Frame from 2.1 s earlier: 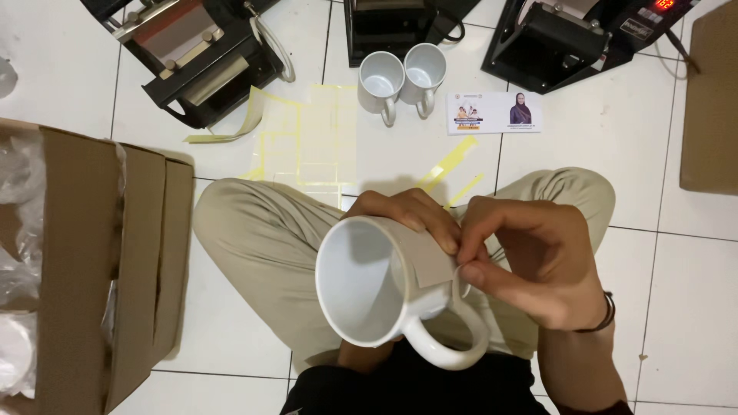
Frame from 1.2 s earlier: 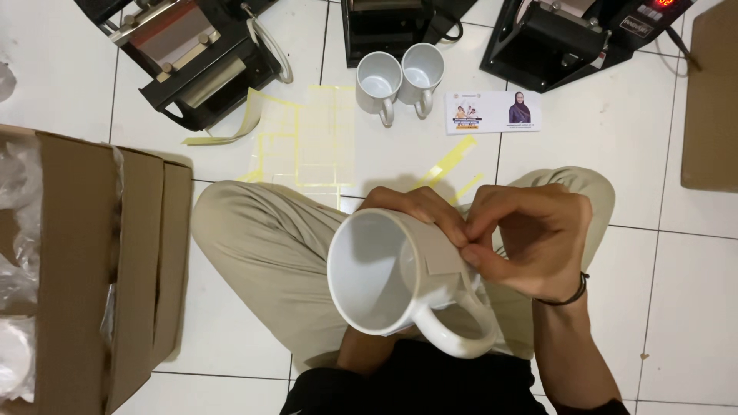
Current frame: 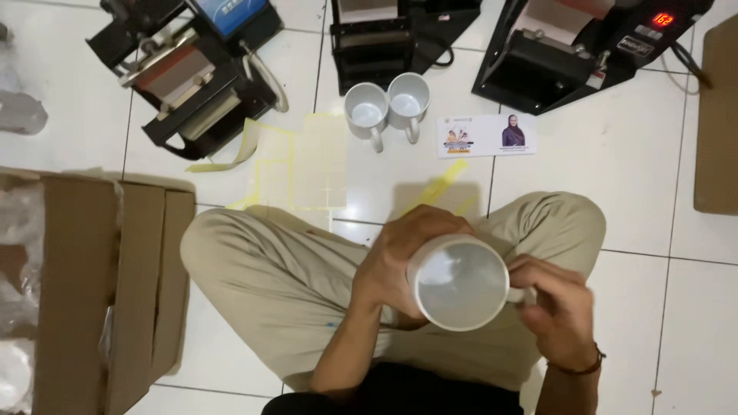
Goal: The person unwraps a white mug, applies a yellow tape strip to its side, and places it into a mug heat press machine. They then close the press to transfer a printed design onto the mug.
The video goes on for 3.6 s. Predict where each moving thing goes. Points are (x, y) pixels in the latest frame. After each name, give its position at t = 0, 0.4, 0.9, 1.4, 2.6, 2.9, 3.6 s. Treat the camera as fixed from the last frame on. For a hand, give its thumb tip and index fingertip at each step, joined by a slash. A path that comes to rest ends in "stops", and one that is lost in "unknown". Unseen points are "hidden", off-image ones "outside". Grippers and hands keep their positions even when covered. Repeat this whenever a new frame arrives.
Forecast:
white mug wrapped in transfer paper: (458, 280) (492, 268) (585, 151) (635, 70) (594, 69) (581, 62) (542, 54)
left hand: (459, 308)/(461, 231) (542, 289)/(549, 219) (585, 217)/(535, 137) (558, 137)/(555, 134) (539, 165)/(534, 163) stops
right hand: (517, 299)/(507, 294) (581, 285)/(562, 278) (675, 155)/(664, 163) (692, 48)/(690, 44) (628, 36)/(628, 33) (613, 27)/(611, 26) (571, 17)/(571, 20)

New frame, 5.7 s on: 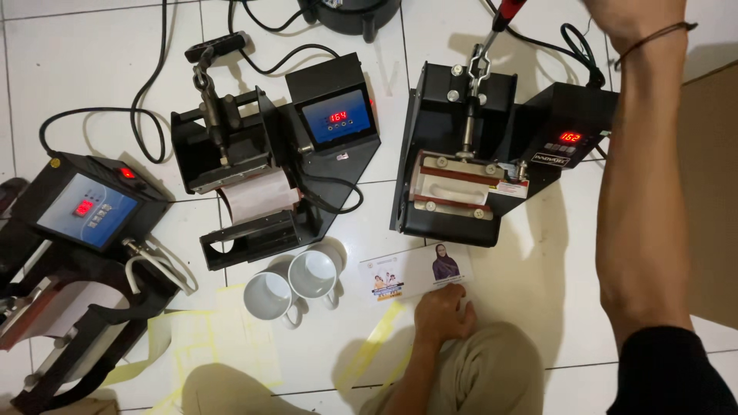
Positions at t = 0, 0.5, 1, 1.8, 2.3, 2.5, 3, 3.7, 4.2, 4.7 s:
heat press lever with red grip: hidden hidden outside outside outside outside outside outside (545, 55) (533, 125)
left hand: (468, 305)/(461, 300) (468, 305)/(462, 300) (468, 308)/(460, 305) (463, 304)/(460, 307) (434, 300)/(436, 311) (438, 323)/(435, 333) (443, 280)/(444, 299) (488, 10)/outside (477, 54)/(487, 65) (475, 133)/(490, 86)

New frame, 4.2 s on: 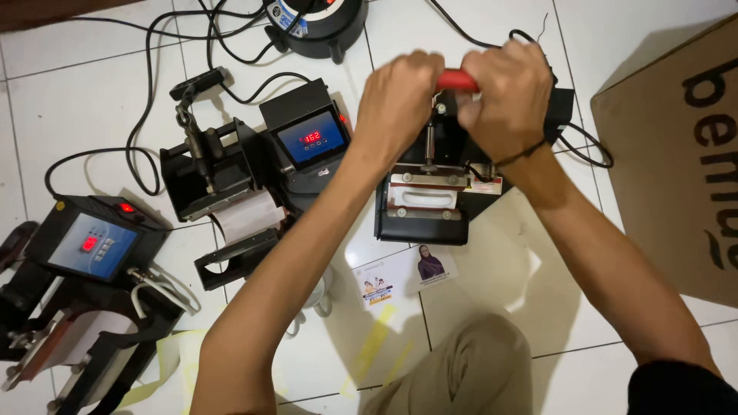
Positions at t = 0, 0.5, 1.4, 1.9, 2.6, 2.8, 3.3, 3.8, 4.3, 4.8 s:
white mug: (319, 288) (319, 288) (319, 288) (319, 288) (319, 288) (319, 288) (319, 288) (297, 268) (285, 195) (278, 206)
heat press lever with red grip: (457, 80) (459, 138) (447, 139) stops
left hand: (417, 76)/(426, 84) (426, 145)/(432, 103) (386, 341)/(396, 337) (391, 324)/(401, 318) (372, 361)/(382, 358) (333, 386)/(344, 385) (210, 370)/(212, 364) (194, 294)/(175, 287) (201, 285)/(183, 279) (199, 285)/(185, 280)
right hand: (466, 90)/(476, 91) (498, 161)/(488, 124) (522, 189)/(541, 146) (520, 194)/(542, 146) (506, 251)/(525, 209) (455, 295)/(461, 256) (320, 316)/(328, 302) (323, 284)/(324, 276) (284, 205)/(291, 201) (283, 211)/(288, 212)

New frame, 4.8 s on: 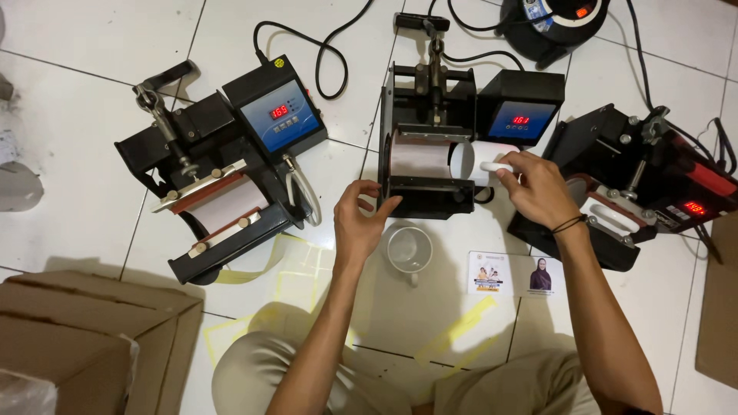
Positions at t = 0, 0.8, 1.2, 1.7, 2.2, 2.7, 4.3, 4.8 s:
white mug: (481, 164) (456, 160) (423, 156) (416, 158) (417, 156) (419, 155) (430, 168) (430, 168)
heat press lever with black grip: (422, 23) (422, 23) (422, 23) (422, 23) (422, 23) (422, 23) hidden (459, 14)
left hand: (397, 199)/(377, 188) (398, 198)/(380, 191) (399, 198)/(381, 193) (399, 198)/(382, 193) (398, 198)/(381, 193) (399, 198)/(382, 193) (397, 198)/(379, 205) (396, 198)/(380, 206)
right hand: (498, 170)/(498, 173) (466, 164)/(465, 166) (433, 162)/(439, 160) stops

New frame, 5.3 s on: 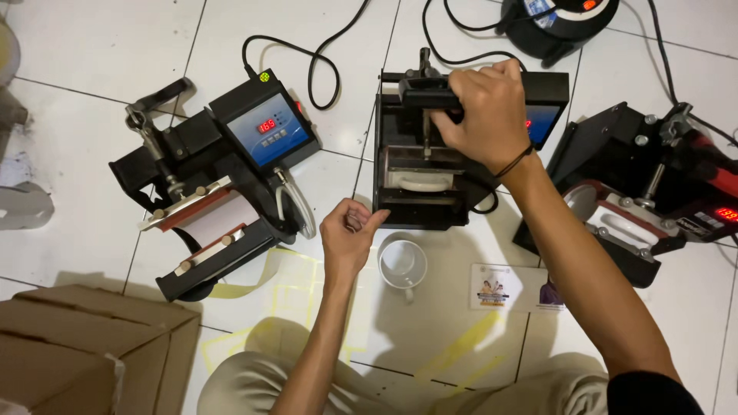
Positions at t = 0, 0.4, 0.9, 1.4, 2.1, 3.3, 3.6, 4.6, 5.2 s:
white mug: (402, 263) (402, 263) (402, 263) (402, 263) (402, 263) (270, 199) (260, 177) (252, 190) (285, 160)
left hand: (385, 211)/(368, 221) (387, 213)/(372, 217) (388, 213)/(373, 218) (388, 213)/(373, 218) (389, 210)/(372, 215) (159, 288)/(146, 281) (171, 276)/(147, 269) (153, 276)/(145, 288) (162, 272)/(151, 282)
right hand: (430, 101)/(461, 106) (511, 163)/(521, 133) (512, 167)/(533, 130) (509, 171)/(535, 131) (495, 237)/(493, 215) (306, 235)/(316, 235) (264, 182)/(271, 172) (239, 190)/(249, 185) (277, 160)/(283, 154)

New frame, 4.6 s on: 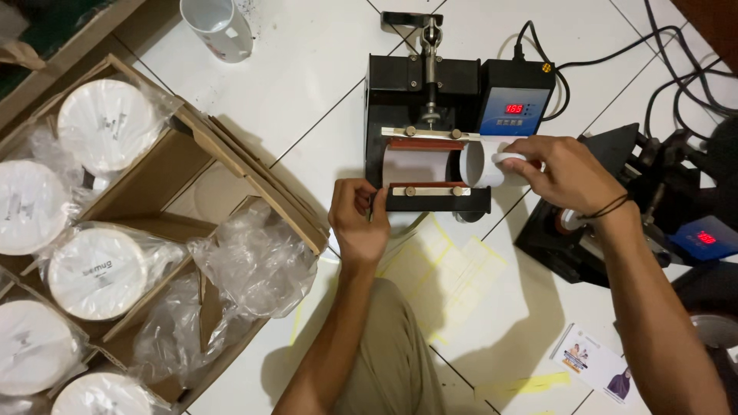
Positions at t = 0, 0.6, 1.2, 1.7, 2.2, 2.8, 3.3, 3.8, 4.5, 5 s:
white mug: (490, 164) (542, 158) (516, 231) (515, 281) (522, 288) stops
white heat press cable: (479, 183) (479, 183) (479, 183) (479, 183) (479, 183) (475, 185) (505, 191) (513, 191) (512, 206) (512, 206)
right hand: (507, 162)/(503, 160) (568, 160)/(563, 155) (533, 276)/(520, 281) (526, 320)/(511, 321) (576, 347)/(568, 335) (475, 199)/(477, 194) (504, 198)/(505, 201) (508, 185)/(512, 202) (581, 267)/(587, 264) (515, 323)/(506, 327)

